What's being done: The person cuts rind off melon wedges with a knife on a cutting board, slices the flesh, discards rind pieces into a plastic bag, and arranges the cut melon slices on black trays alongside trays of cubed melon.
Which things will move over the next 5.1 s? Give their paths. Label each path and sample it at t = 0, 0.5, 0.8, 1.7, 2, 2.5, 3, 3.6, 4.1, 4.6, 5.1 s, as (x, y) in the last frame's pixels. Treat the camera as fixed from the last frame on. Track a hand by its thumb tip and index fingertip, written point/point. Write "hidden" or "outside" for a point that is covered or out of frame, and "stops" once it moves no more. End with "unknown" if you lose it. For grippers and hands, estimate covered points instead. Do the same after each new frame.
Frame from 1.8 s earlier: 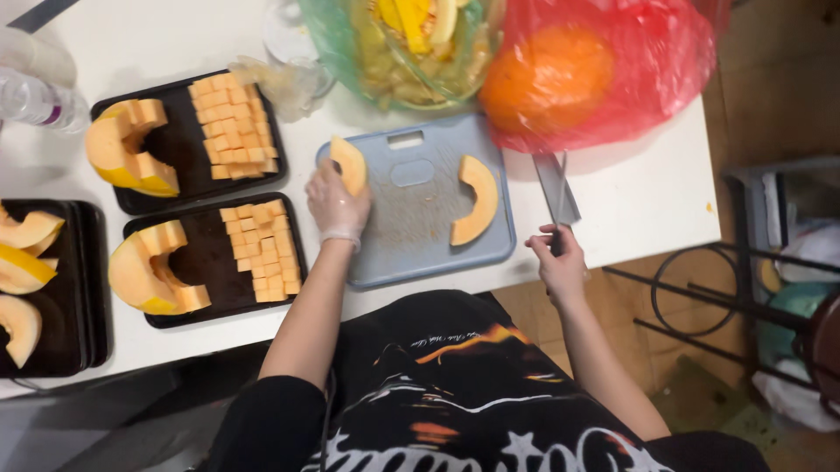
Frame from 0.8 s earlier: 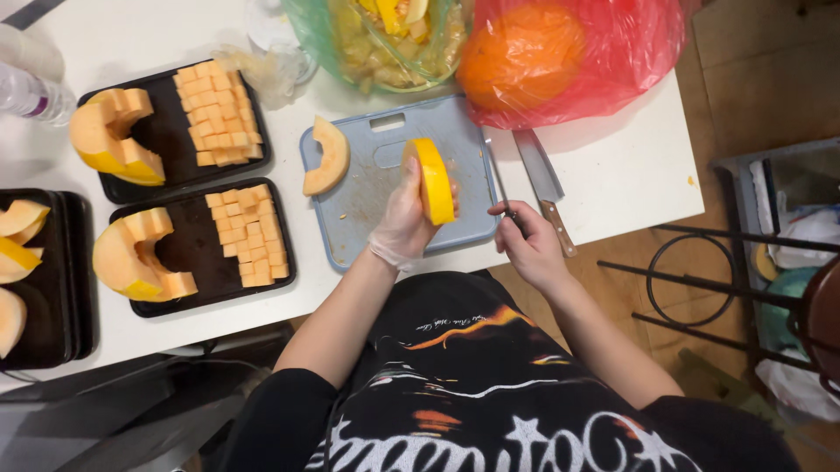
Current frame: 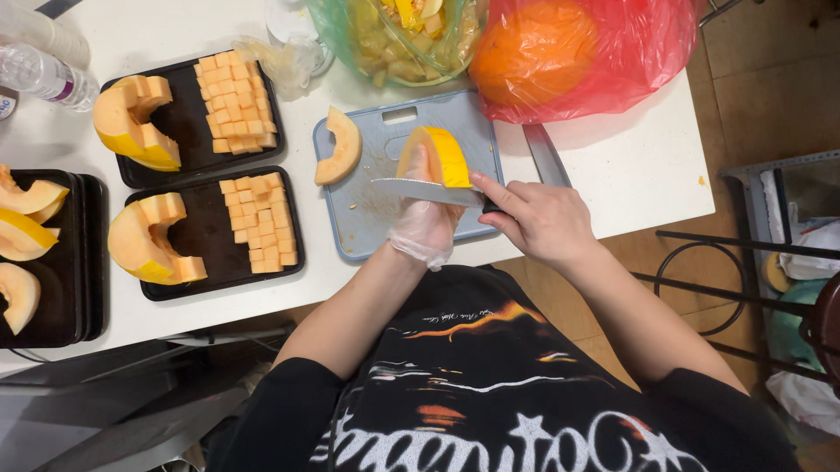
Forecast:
black-handled knife: (446, 195) (445, 187) (450, 178) (450, 162) (439, 158) (436, 143) (433, 133) (428, 160) (436, 146) (424, 139) (426, 142)
crescent melon slice: (436, 156) (437, 158) (434, 155) (447, 176) (445, 176) (443, 174) (437, 173) (437, 173) (447, 177) (430, 173) (434, 173)
left hand: (414, 145)/(443, 144) (420, 148)/(449, 151) (420, 144)/(452, 154) (438, 168)/(468, 159) (432, 171)/(462, 159) (432, 152)/(458, 170) (426, 163)/(456, 183) (425, 154)/(450, 163) (435, 165)/(455, 177) (419, 158)/(436, 159) (419, 151)/(445, 175)
right hand: (482, 223)/(474, 173) (482, 215)/(478, 165) (488, 208)/(482, 159) (489, 189)/(477, 142) (480, 184)/(466, 142) (476, 177)/(465, 136) (473, 163)/(456, 125) (469, 186)/(457, 145) (478, 176)/(464, 135) (462, 167)/(449, 128) (470, 166)/(459, 127)

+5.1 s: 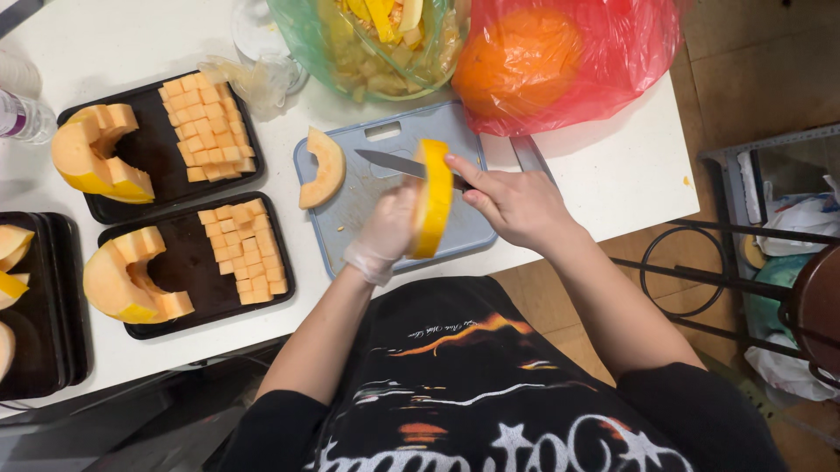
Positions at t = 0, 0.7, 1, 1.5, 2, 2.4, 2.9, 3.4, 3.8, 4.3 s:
black-handled knife: (420, 170) (417, 145) (425, 159) (434, 176) outside outside (415, 189) (263, 202) (302, 198) (265, 206)
crescent melon slice: (428, 197) (410, 197) (379, 184) (355, 172) (330, 153) stops
narrow yellow rind strip: hidden (422, 198) (431, 198) (441, 185) (433, 43) outside hidden hidden hidden hidden
thick half-round melon piece: (108, 282) (108, 282) (108, 282) (108, 282) (108, 282) (108, 282) (115, 271) (190, 267) (226, 247) (214, 236)
left hand: (413, 178)/(440, 198) (401, 182)/(425, 194) (357, 163)/(397, 173) (377, 199)/(360, 183) (340, 175)/(306, 149) (266, 202)/(236, 187) (155, 273)/(94, 267) (222, 299)/(165, 233) (238, 279)/(182, 218) (185, 232)/(210, 217)
right hand: (466, 193)/(453, 153) (448, 162)/(429, 128) (451, 160)/(439, 149) (446, 196)/(452, 183) (432, 13)/(444, 19) outside (402, 211)/(401, 206) (263, 239)/(264, 229) (272, 234)/(285, 226) (232, 257)/(244, 240)

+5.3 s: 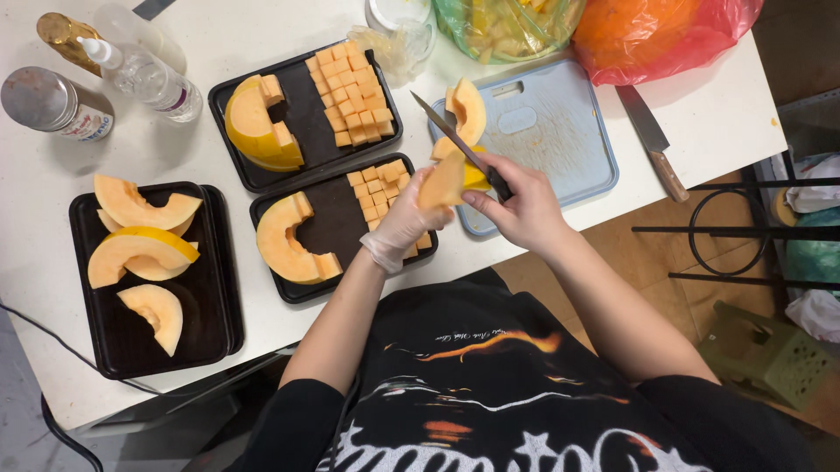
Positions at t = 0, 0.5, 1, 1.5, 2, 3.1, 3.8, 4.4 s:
black-handled knife: (461, 146) (465, 210) (478, 216) (470, 206) (475, 206) (477, 205) (455, 203) (463, 194)
thick half-round melon piece: (450, 181) (451, 185) (456, 189) (456, 187) (455, 194) (466, 214) (443, 195) (448, 192)
left hand: (456, 211)/(445, 165) (459, 213)/(441, 162) (458, 219)/(446, 167) (459, 217)/(444, 162) (455, 225)/(444, 165) (448, 240)/(463, 173) (415, 174)/(444, 170) (421, 162)/(441, 155)
right hand: (467, 199)/(476, 158) (499, 235)/(491, 180) (514, 241)/(505, 190) (508, 234)/(504, 184) (508, 237)/(501, 183) (511, 231)/(498, 180) (490, 231)/(483, 190) (500, 223)/(496, 170)

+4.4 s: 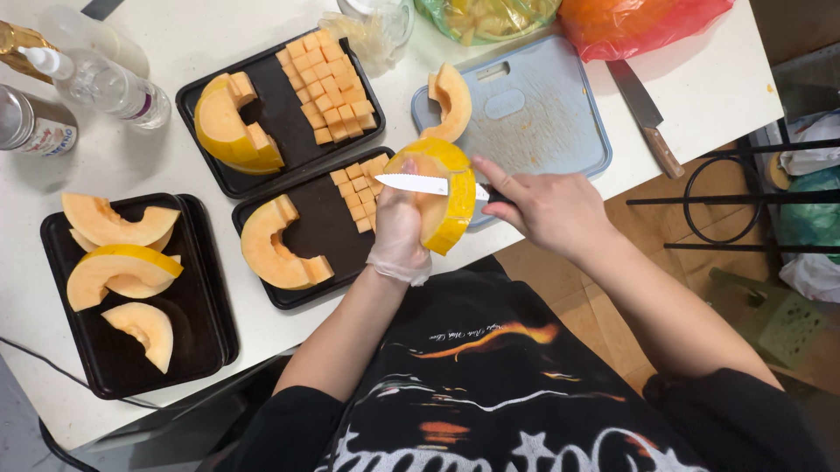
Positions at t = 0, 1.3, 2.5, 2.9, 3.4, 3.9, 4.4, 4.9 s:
black-handled knife: (446, 187) (450, 203) (451, 198) (455, 185) (459, 185) (468, 201) (469, 199) (475, 183)
thick half-round melon piece: (430, 187) (438, 213) (438, 219) (428, 207) (451, 198) (464, 224) (453, 223) (462, 213)
left hand: (401, 156)/(422, 147) (429, 180)/(453, 171) (430, 191)/(449, 177) (421, 182)/(443, 167) (476, 237)/(461, 175) (484, 251)/(477, 193) (475, 251)/(477, 198) (479, 244)/(483, 195)
right hand: (487, 215)/(479, 160) (501, 226)/(478, 180) (496, 222)/(473, 175) (497, 207)/(474, 163) (500, 209)/(484, 162) (511, 224)/(491, 175) (511, 220)/(489, 170) (515, 203)/(492, 158)

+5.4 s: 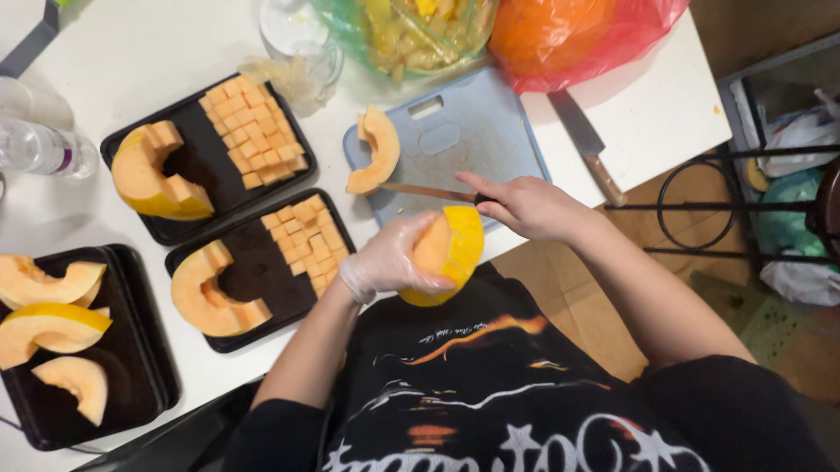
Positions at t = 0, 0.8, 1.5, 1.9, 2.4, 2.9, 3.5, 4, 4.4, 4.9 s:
black-handled knife: (453, 195) (497, 123) outside outside (521, 158) (413, 171) (492, 212) (500, 186) (480, 145) (411, 151)
thick half-round melon piece: (437, 252) (470, 146) (424, 164) (414, 165) (421, 188) (209, 323) (401, 224) (414, 193) (408, 193) (401, 212)
wide yellow rind strip: (463, 246) (476, 150) outside outside stops
left hand: (452, 288)/(455, 231) (495, 172)/(446, 145) (423, 167)/(413, 153) (416, 169)/(404, 154) (412, 188)/(398, 164) (233, 306)/(188, 301) (410, 223)/(393, 194) (417, 203)/(395, 177) (407, 195)/(386, 177) (136, 316)/(81, 339)
right hand: (483, 211)/(462, 174) (490, 160)/(493, 159) outside outside (512, 181)/(504, 180) (411, 198)/(406, 197) (469, 225)/(464, 223) (480, 199)/(473, 199) (463, 160)/(459, 163) (401, 176)/(397, 177)

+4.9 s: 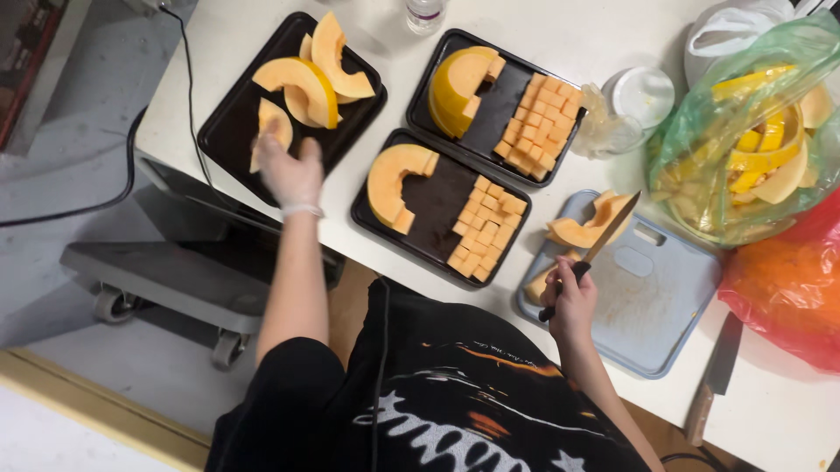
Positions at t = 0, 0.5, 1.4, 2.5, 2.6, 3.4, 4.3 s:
black-handled knife: (593, 252) (544, 229) (546, 241) (519, 240) (519, 240) (518, 248) (514, 236)
arched melon slice with yellow rind: (302, 84) (287, 78) (502, 250) (484, 245) (483, 245) (484, 249) (477, 237)
peeled C-shaped melon slice: (333, 63) (333, 63) (333, 63) (333, 63) (333, 63) (362, 48) (299, 97)
small melon wedge with yellow rind: (301, 109) (301, 109) (301, 109) (356, 178) (360, 176) (296, 152) (296, 152)
left hand: (312, 137)/(271, 112) (330, 96)/(259, 53) (488, 277)/(506, 224) (349, 216)/(370, 176) (351, 206)/(375, 171) (354, 54)/(366, 18) (292, 122)/(277, 108)
right hand: (565, 258)/(559, 254) (512, 238)/(509, 232) (517, 259)/(506, 253) (497, 253)/(472, 251) (495, 253)/(470, 252) (493, 260)/(469, 257) (488, 252)/(468, 248)

